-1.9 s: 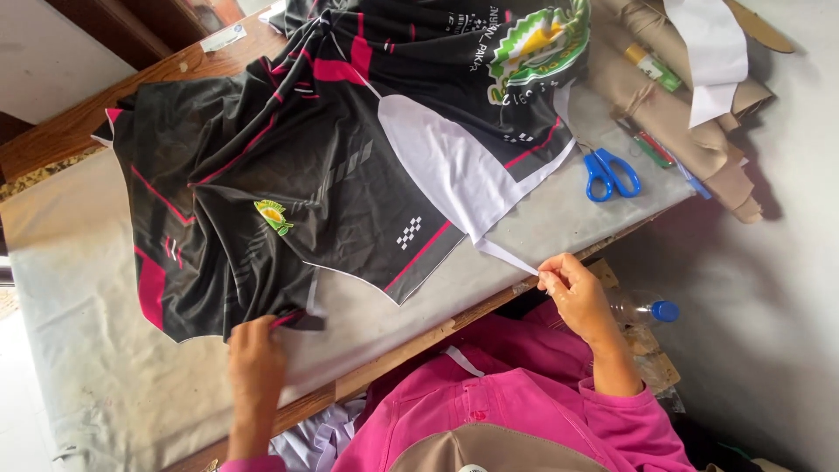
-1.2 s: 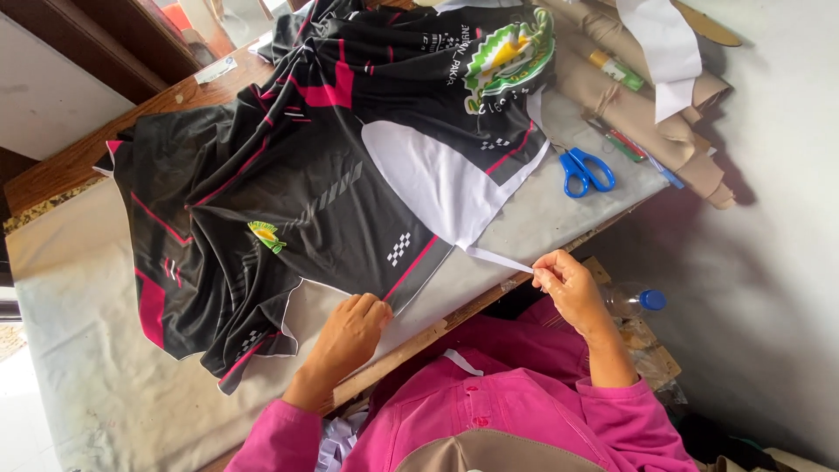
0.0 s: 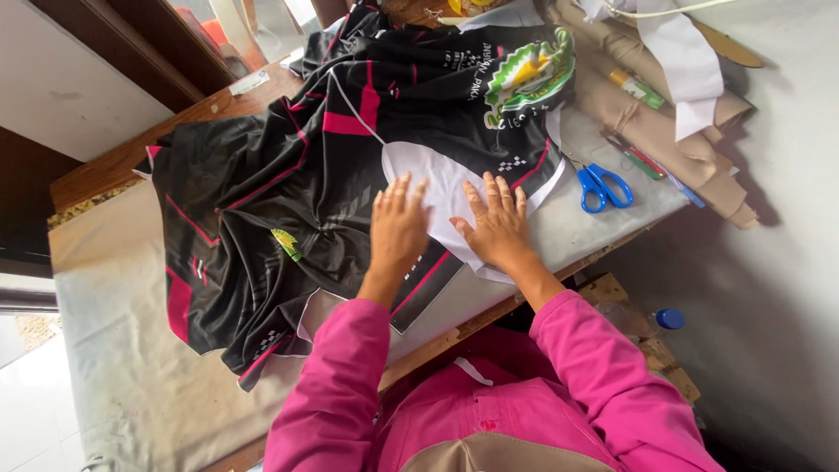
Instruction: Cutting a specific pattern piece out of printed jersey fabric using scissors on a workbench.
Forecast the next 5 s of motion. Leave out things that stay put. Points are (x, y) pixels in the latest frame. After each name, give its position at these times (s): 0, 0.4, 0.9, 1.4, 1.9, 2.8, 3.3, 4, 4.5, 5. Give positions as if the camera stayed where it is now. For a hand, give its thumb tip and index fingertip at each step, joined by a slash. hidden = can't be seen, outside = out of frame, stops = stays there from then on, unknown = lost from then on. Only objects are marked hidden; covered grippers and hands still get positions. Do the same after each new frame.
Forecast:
black and pink printed jersey fabric: (343, 184) (350, 182) (347, 183) (342, 178) (342, 174) stops
blue-handled scissors: (594, 180) (592, 176) (592, 182) (532, 309) (519, 323) (523, 300) (521, 296) (521, 292) (510, 287) (504, 286)
left hand: (422, 209)/(418, 184) (414, 325)/(405, 293) (398, 329)/(399, 327) (440, 257)/(427, 228) (430, 261)/(410, 234) (428, 259)/(409, 231) (434, 257)/(409, 230) stops
right hand: (453, 220)/(467, 184) (593, 197)/(605, 176) (600, 203)/(613, 194) (558, 329)/(537, 338) (533, 343)/(528, 360) (539, 319)/(542, 339) (544, 308)/(534, 337) (531, 317)/(547, 324) (517, 309)/(531, 319) (507, 310)/(525, 318)

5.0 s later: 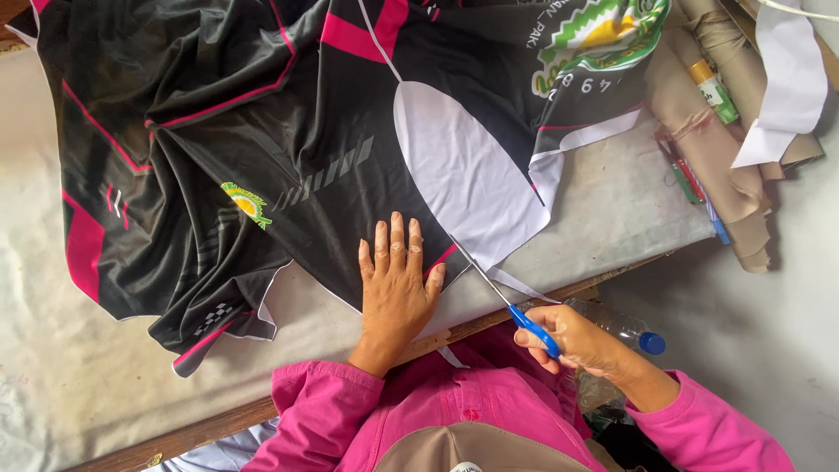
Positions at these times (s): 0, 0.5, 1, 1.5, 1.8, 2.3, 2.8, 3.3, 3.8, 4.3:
black and pink printed jersey fabric: (336, 121) (333, 123) (328, 122) (325, 108) stops
blue-handled scissors: (513, 308) (501, 302) (492, 292) (487, 292) (477, 282) (471, 273) (470, 271) (460, 265) (448, 255) (438, 243)
left hand: (442, 264)/(416, 222) (442, 265)/(416, 223) (407, 178)/(386, 140) (395, 170)/(378, 132) stops
right hand: (511, 337)/(527, 348) (498, 328)/(508, 339) (496, 313)/(503, 331) (482, 321)/(501, 329) (475, 309)/(487, 322) (471, 299)/(478, 316) (465, 298)/(478, 312) (455, 289)/(473, 302) (439, 278)/(455, 294) (425, 265)/(439, 283)

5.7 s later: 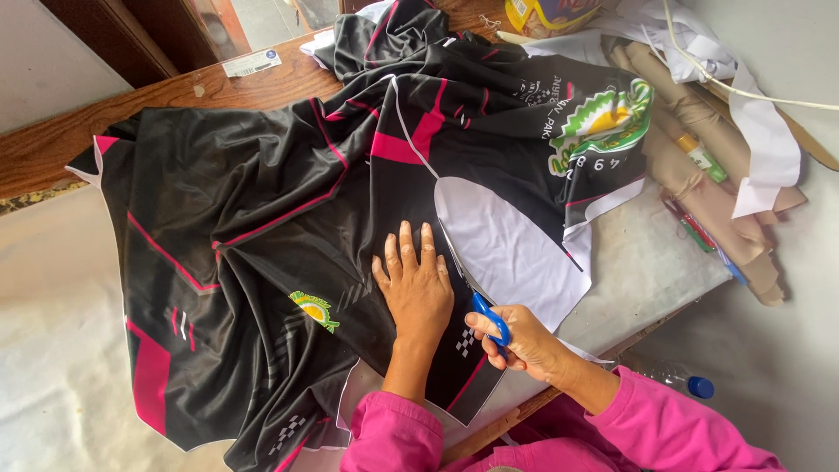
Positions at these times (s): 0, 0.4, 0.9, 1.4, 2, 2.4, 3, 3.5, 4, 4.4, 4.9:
black and pink printed jersey fabric: (376, 214) (378, 214) (378, 213) (377, 213) (377, 212) (377, 212) (376, 213) (376, 213) (376, 211) (383, 220) (371, 239)
blue-handled scissors: (476, 296) (468, 288) (461, 280) (454, 275) (445, 269) (439, 262) (433, 254) (428, 253) (426, 253) (474, 291) (653, 349)
left hand: (438, 260)/(425, 227) (431, 258)/(425, 227) (418, 255)/(418, 227) (417, 256)/(418, 227) (409, 253)/(412, 226) (406, 250)/(408, 222) (404, 247)/(407, 221) (402, 247)/(406, 222) (401, 246)/(406, 223) (380, 245)/(348, 222) (285, 252)/(274, 244)
right hand: (467, 315)/(477, 334) (459, 304)/(467, 326) (450, 296)/(457, 319) (441, 290)/(447, 313) (429, 280)/(432, 306) (424, 271)/(423, 296) (418, 261)/(416, 292) (413, 252)/(410, 297) (413, 251)/(410, 295) (495, 305)/(454, 338) (633, 386)/(628, 389)

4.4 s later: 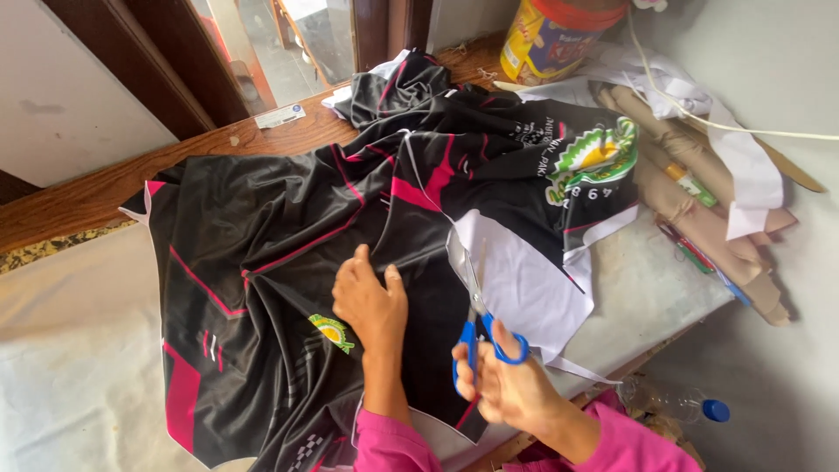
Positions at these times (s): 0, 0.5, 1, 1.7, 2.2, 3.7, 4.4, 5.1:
black and pink printed jersey fabric: (393, 246) (383, 264) (400, 276) (415, 271) (419, 270) (409, 243) (395, 233) (388, 232)
blue-handled scissors: (477, 309) (653, 364) (575, 248) (602, 265) (611, 279) (626, 413) (582, 384) (571, 374)
left hand: (391, 270)/(362, 249) (305, 276)/(296, 269) (543, 362)/(541, 361) (268, 409)/(254, 395) (505, 399)/(505, 399) (525, 346)/(525, 312) (497, 327)/(471, 289) (497, 325)/(463, 290)
right hand: (497, 322)/(461, 355) (636, 401)/(632, 406) (577, 283)/(583, 277) (597, 295)/(606, 300) (606, 312)/(605, 308) (639, 439)/(632, 453) (591, 413)/(606, 419) (579, 404)/(591, 411)

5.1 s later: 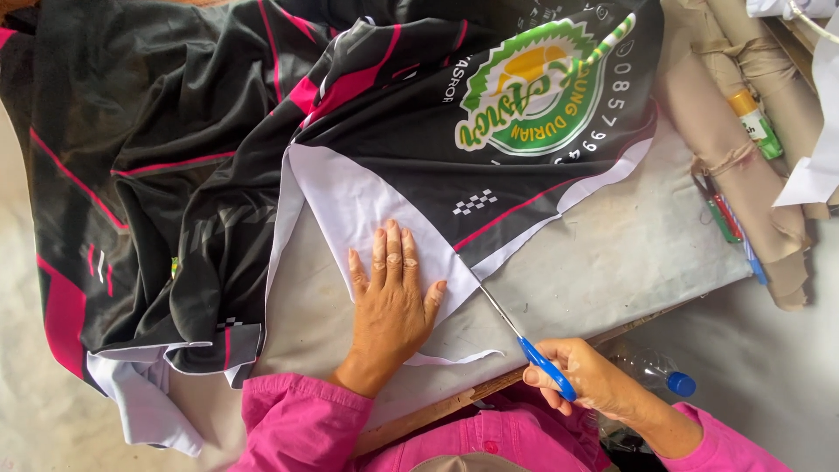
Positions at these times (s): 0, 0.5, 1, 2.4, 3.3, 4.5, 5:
blue-handled scissors: (523, 341) (513, 331) (512, 324) (490, 290) (478, 269) (483, 261) (551, 177)
left hand: (443, 280)/(407, 231) (442, 281)/(405, 231) (440, 278)/(404, 229) (439, 276)/(400, 228) (438, 276)/(401, 227) (435, 278)/(400, 229) (422, 304)/(429, 313)
right hand: (523, 376)/(536, 383) (516, 366)/(530, 374) (513, 360)/(532, 366) (494, 324)/(515, 329) (480, 302)/(503, 304) (483, 293)/(499, 290) (566, 204)/(577, 192)

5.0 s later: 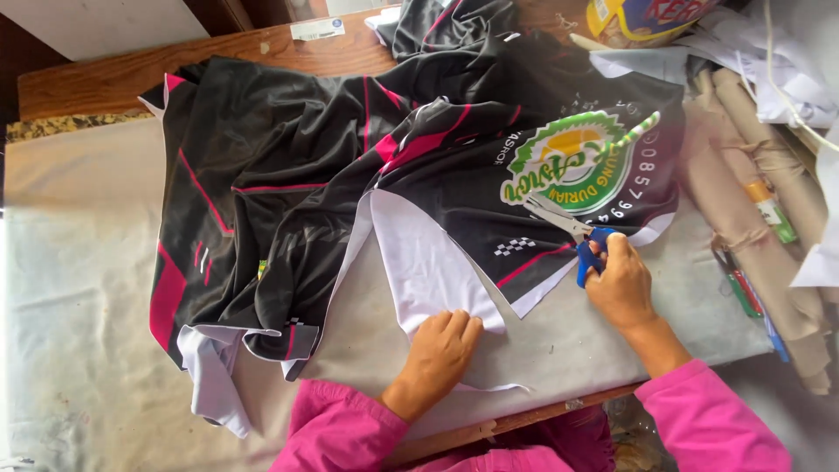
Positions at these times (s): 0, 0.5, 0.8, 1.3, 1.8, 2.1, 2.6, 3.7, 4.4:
black and pink printed jersey fabric: (391, 186) (401, 202) (418, 227) (423, 234) (416, 249) (414, 245) (409, 245) (401, 245) (396, 246)
blue-handled scissors: (583, 236) (591, 259) (629, 304) (586, 401) (546, 453) (540, 459) (536, 434) (517, 389) (503, 371)
left hand: (462, 329)/(467, 337) (460, 367)/(457, 368) (459, 442)/(445, 438) (431, 260)/(417, 251) (460, 327)/(464, 297) (439, 301)/(421, 266) (417, 312)/(388, 275) (412, 309)/(384, 274) (410, 311)/(382, 275)
right hand: (596, 261)/(606, 252) (601, 275)/(610, 272) (643, 333)/(646, 316) (582, 445)/(581, 437) outside outside (537, 465)/outside (509, 417)/(527, 427) (496, 397)/(515, 411)

